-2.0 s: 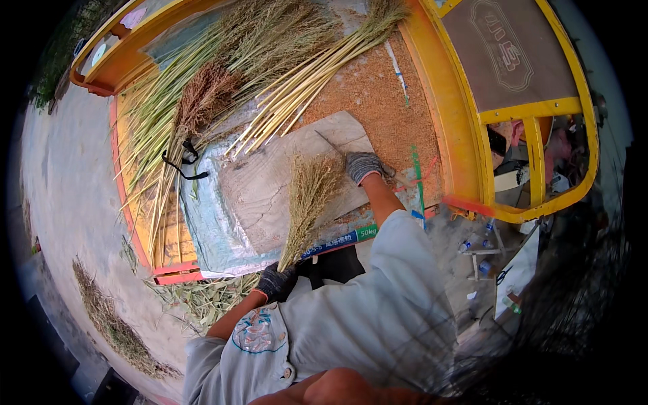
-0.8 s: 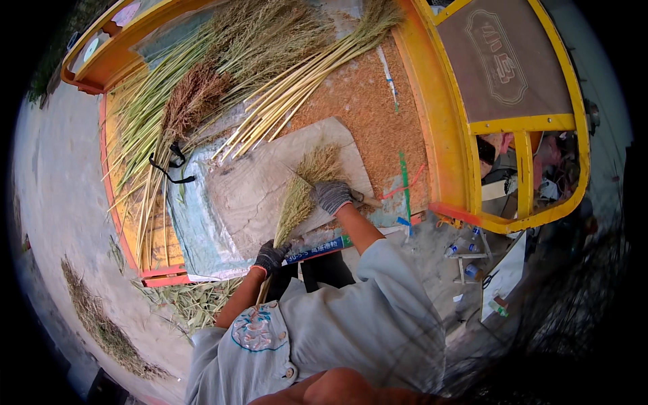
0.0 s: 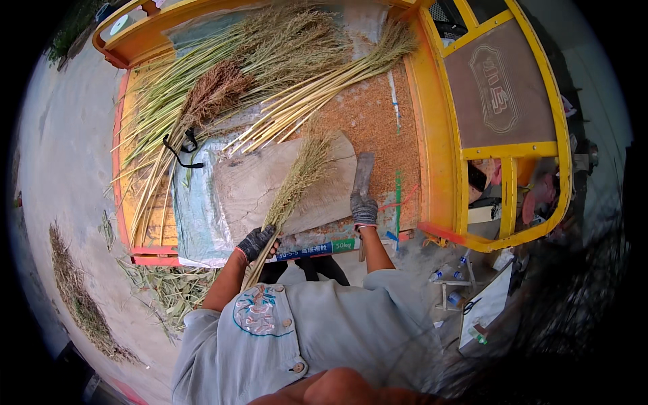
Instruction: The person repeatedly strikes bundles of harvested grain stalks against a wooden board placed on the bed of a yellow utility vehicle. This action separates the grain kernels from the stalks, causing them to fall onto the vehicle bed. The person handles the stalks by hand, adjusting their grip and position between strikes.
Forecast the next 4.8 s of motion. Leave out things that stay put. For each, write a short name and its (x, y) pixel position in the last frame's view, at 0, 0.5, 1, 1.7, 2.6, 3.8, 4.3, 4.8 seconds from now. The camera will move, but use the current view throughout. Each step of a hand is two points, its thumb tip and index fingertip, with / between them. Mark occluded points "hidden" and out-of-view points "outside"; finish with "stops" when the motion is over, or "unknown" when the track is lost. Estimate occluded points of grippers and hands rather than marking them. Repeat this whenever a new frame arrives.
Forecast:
bundle of sorghum stalks: (291, 192) (330, 189) (314, 186) (334, 199) (333, 199) (293, 201) (288, 202) (288, 204)
cleaver with wooden handle: (361, 180) (328, 165) (293, 160) (311, 180) (298, 185) (294, 222) (327, 171) (333, 167)
left hand: (272, 226)/(280, 236) (301, 220)/(302, 221) (284, 211)/(293, 214) (300, 219)/(300, 222) (299, 228)/(302, 225) (281, 242)/(272, 239) stops
right hand: (352, 193)/(357, 198) (329, 199)/(330, 190) (329, 201)/(312, 188) (318, 221)/(322, 207) (316, 213)/(319, 197) (306, 236)/(311, 229) (332, 186)/(339, 185) (334, 184)/(340, 185)

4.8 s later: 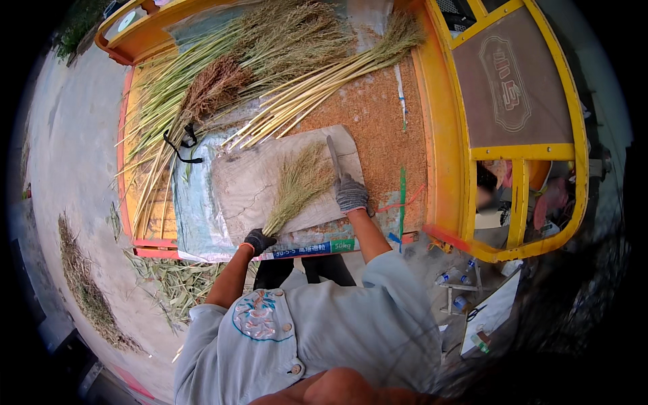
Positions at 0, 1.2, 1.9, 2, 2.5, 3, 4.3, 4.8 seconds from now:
bundle of sorghum stalks: (289, 200) (284, 198) (284, 203) (284, 198) (285, 199) (285, 199) (282, 200) (260, 206)
cleaver with wooden handle: (335, 164) (284, 215) (330, 174) (347, 161) (350, 161) (352, 161) (302, 224) (312, 181)
left hand: (277, 241)/(269, 237) (270, 239)/(263, 240) (271, 241)/(265, 239) (272, 239)/(266, 238) (272, 237)/(265, 234) (269, 237)/(263, 234) (274, 241)/(276, 246) (262, 258)/(256, 261)
right hand: (336, 182)/(342, 183) (302, 221)/(308, 216) (336, 188)/(343, 188) (345, 180)/(352, 182) (347, 177)/(354, 179) (348, 180)/(355, 182) (315, 225)/(323, 220) (320, 196)/(327, 194)

